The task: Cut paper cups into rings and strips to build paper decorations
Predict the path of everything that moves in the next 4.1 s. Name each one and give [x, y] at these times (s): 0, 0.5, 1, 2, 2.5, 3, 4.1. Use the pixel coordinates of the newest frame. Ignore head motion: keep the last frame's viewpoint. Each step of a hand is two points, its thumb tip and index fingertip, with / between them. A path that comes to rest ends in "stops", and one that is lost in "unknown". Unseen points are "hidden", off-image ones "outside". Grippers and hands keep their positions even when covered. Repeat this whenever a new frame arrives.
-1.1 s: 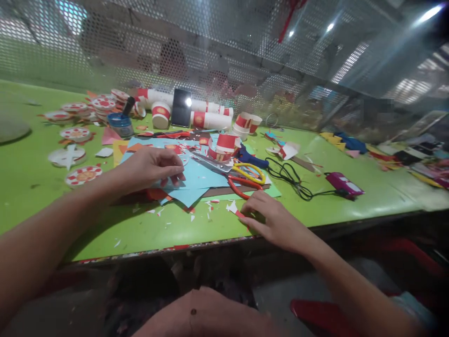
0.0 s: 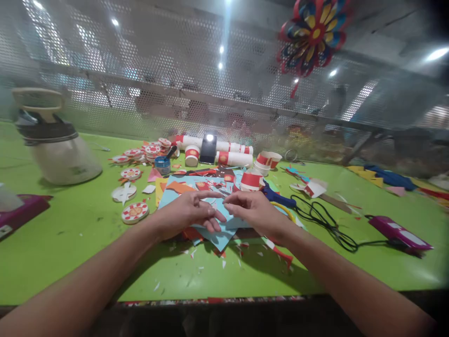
left hand: [220, 211]/[223, 196] [227, 215]/[231, 217] [229, 213]/[224, 221] [231, 211]/[225, 221] [229, 208]/[224, 222] [227, 211]/[226, 222] [225, 212]/[222, 221]
right hand: [226, 205]/[223, 209] [225, 208]/[225, 215] [225, 214]/[224, 218] [223, 208]/[228, 219] [227, 196]/[228, 213] [225, 203]/[228, 215] [225, 206]/[229, 219]

